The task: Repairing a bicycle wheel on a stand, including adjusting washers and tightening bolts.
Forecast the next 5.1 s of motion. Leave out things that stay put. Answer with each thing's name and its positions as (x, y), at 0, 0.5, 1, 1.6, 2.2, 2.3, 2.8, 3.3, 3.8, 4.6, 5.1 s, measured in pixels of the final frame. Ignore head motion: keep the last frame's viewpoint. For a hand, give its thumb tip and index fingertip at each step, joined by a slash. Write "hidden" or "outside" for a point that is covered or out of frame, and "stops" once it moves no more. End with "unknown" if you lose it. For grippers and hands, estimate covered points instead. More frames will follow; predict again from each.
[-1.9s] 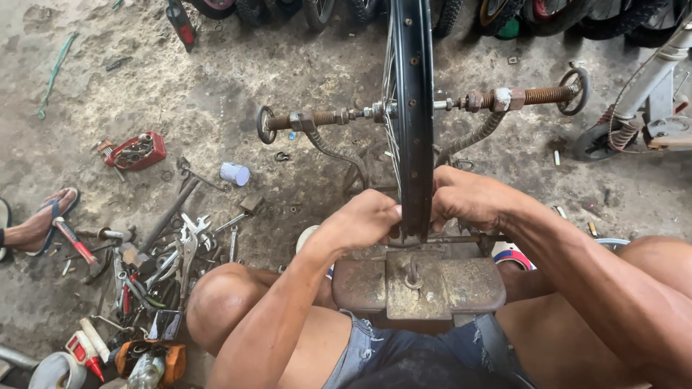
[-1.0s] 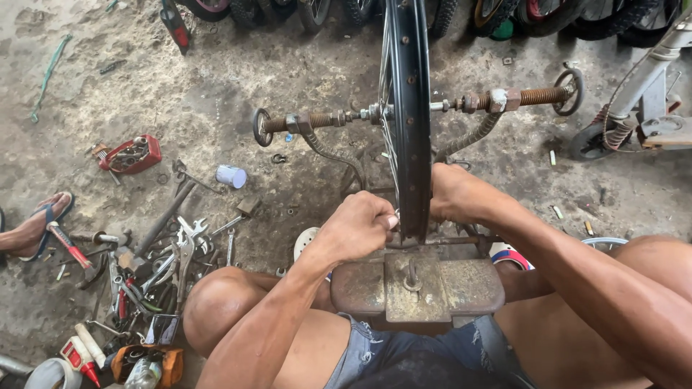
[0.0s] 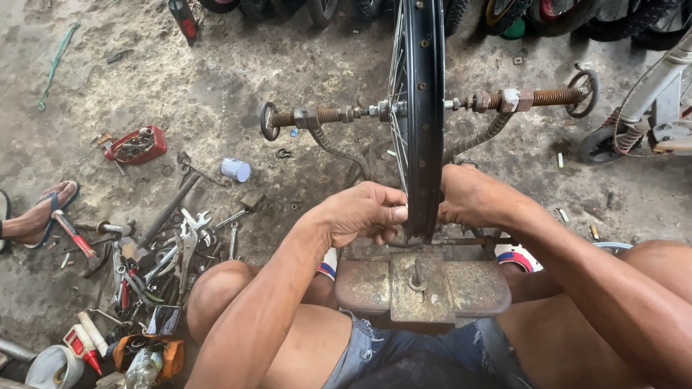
black spoked bicycle wheel: (419, 110) (408, 113) (419, 112) (422, 110) (423, 98) (421, 96) (422, 89) (424, 94) (423, 96) stops
round silver spoke wrench: (405, 213) hidden hidden hidden (406, 201) (385, 180) (301, 116) (289, 117) (279, 123) stops
left hand: (407, 214)/(408, 220) (402, 220)/(407, 217) (412, 214)/(415, 216) (411, 216)/(397, 222) (406, 204)/(403, 203) (382, 184)/(385, 184) (302, 126)/(293, 126) (289, 124)/(280, 124) (276, 131)/(267, 128) stops
right hand: (422, 221)/(427, 202) (438, 179)/(447, 178) (430, 160)/(410, 154) (428, 168)/(410, 160) (433, 163)/(417, 155) (433, 163)/(417, 152) (437, 150)/(421, 154) (445, 191)/(453, 153) (433, 153)/(423, 156) (436, 227)/(439, 219) (438, 217)/(450, 199)

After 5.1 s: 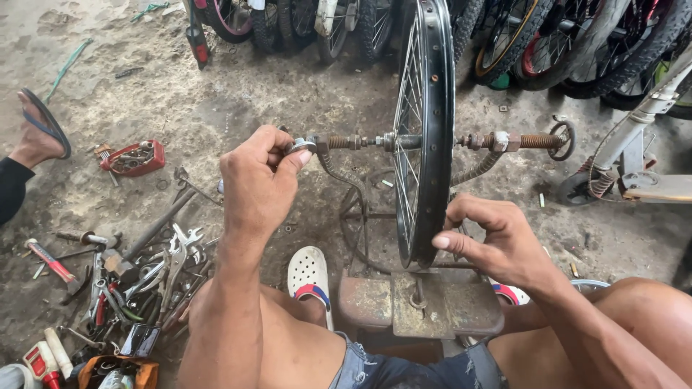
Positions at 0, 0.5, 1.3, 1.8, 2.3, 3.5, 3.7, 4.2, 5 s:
round silver spoke wrench: (304, 146) (303, 145) (303, 146) (303, 146) (303, 140) (283, 151) (281, 152) (283, 152) (290, 148)
left hand: (302, 152)/(292, 147) (302, 151)/(294, 147) (301, 151)/(293, 147) (301, 151)/(293, 148) (304, 143)/(294, 141) (284, 154)/(275, 153) (284, 156)/(274, 154) (282, 157)/(274, 154) (291, 153)/(281, 149)
right hand: (438, 243)/(450, 228) (437, 243)/(443, 233) (446, 242)/(446, 220) (443, 237)/(444, 215) (453, 193)/(444, 182) (495, 286)/(489, 262) (496, 284)/(490, 264) (495, 282)/(496, 265) (493, 207)/(483, 188)

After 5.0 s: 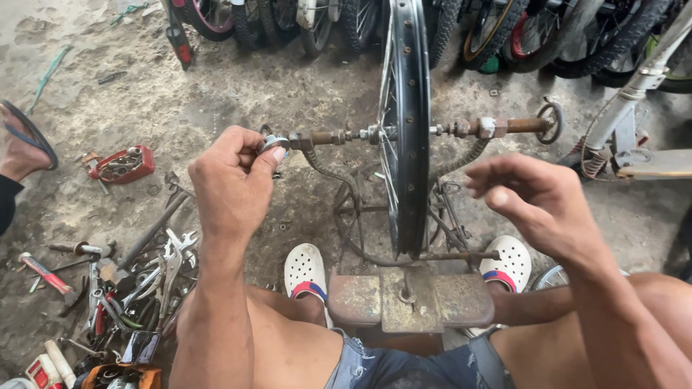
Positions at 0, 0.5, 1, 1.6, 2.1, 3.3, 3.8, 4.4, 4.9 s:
round silver spoke wrench: (275, 144) (287, 152) (289, 154) (293, 154) (290, 153) (293, 152) (314, 168) (385, 228) (399, 226)
left hand: (276, 149)/(266, 145) (287, 157)/(279, 154) (289, 158)/(279, 156) (294, 160)/(286, 156) (291, 158)/(282, 153) (292, 157)/(286, 155) (313, 172)/(313, 168) (380, 224)/(380, 226) (397, 227)/(400, 230)
right hand: (485, 193)/(474, 174) (423, 208)/(433, 206) (456, 176)/(450, 175) (422, 250)/(418, 229) (432, 238)/(430, 214) (434, 235)/(432, 221) (443, 192)/(435, 195) (417, 202)/(405, 205) (415, 209)/(403, 215)

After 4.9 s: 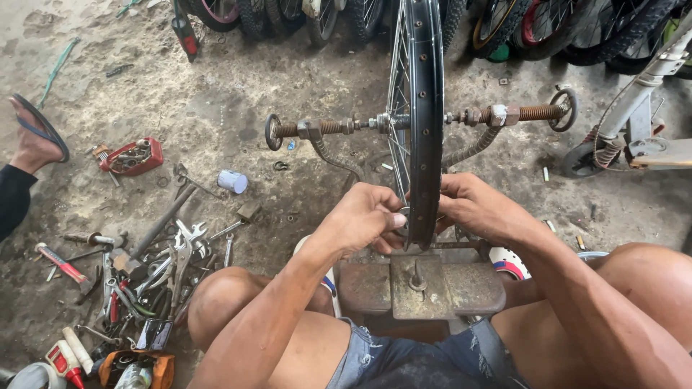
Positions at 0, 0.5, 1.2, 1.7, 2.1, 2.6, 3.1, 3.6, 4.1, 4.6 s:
round silver spoke wrench: (403, 215) (403, 220) (401, 223) (401, 219) (400, 216) (400, 212) (399, 229) hidden hidden hidden
left hand: (402, 216)/(404, 219) (403, 221)/(399, 223) (400, 213)/(399, 217) (406, 207)/(405, 197) (404, 207)/(412, 190) (397, 209)/(395, 210) (398, 225)/(391, 244) (402, 224)/(401, 239) (410, 219)/(406, 220) (405, 224)/(412, 223)
right hand: (419, 197)/(407, 204) (416, 205)/(409, 216) (426, 218)/(421, 208) (422, 220)/(423, 220) (423, 228)/(418, 232) (429, 229)/(422, 233) (436, 231)/(424, 229) (433, 232)/(427, 218) (418, 226)/(420, 213) (436, 168)/(442, 168)

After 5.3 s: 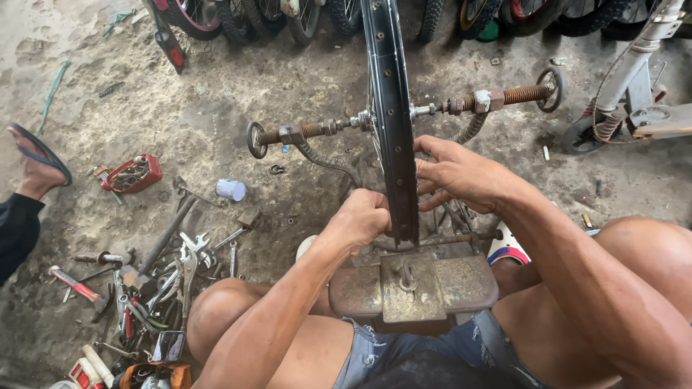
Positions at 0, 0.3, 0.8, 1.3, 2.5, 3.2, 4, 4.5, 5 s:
round silver spoke wrench: hidden hidden (346, 168) (346, 166) (377, 199) (381, 208) (385, 210) (387, 211) (390, 213)
left hand: (385, 222)/(392, 225) (392, 223)/(396, 222) (343, 172)/(343, 166) (343, 169)/(341, 164) (367, 197)/(373, 193) (378, 205)/(378, 205) (391, 223)/(393, 221) (385, 209)/(379, 210) (385, 210)/(382, 209)
right hand: (405, 158)/(398, 157) (406, 159)/(397, 157) (410, 176)/(413, 160) (419, 173)/(425, 164) (415, 169)/(399, 172) (404, 211)/(390, 205) (413, 210)/(399, 207) (410, 219)/(395, 206) (413, 220)/(396, 207)

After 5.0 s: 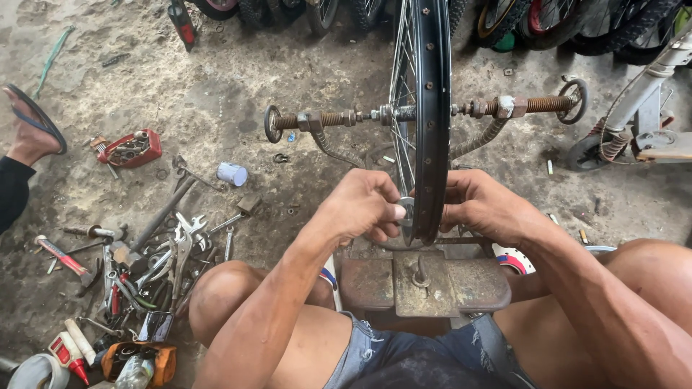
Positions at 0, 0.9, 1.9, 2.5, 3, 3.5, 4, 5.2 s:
left hand: (401, 207)/(398, 206) (411, 214)/(411, 219) (408, 217)/(405, 222) (435, 202)/(419, 224) (427, 213)/(407, 223) (403, 219)/(404, 228) (402, 221)/(396, 232) (401, 218)/(395, 226)
right hand: (430, 219)/(412, 205) (424, 214)/(418, 209) (428, 222)/(418, 212) (430, 191)/(421, 194) (429, 224)/(425, 218) (425, 226)/(419, 219) (424, 224)/(426, 223) (426, 228)/(417, 228)

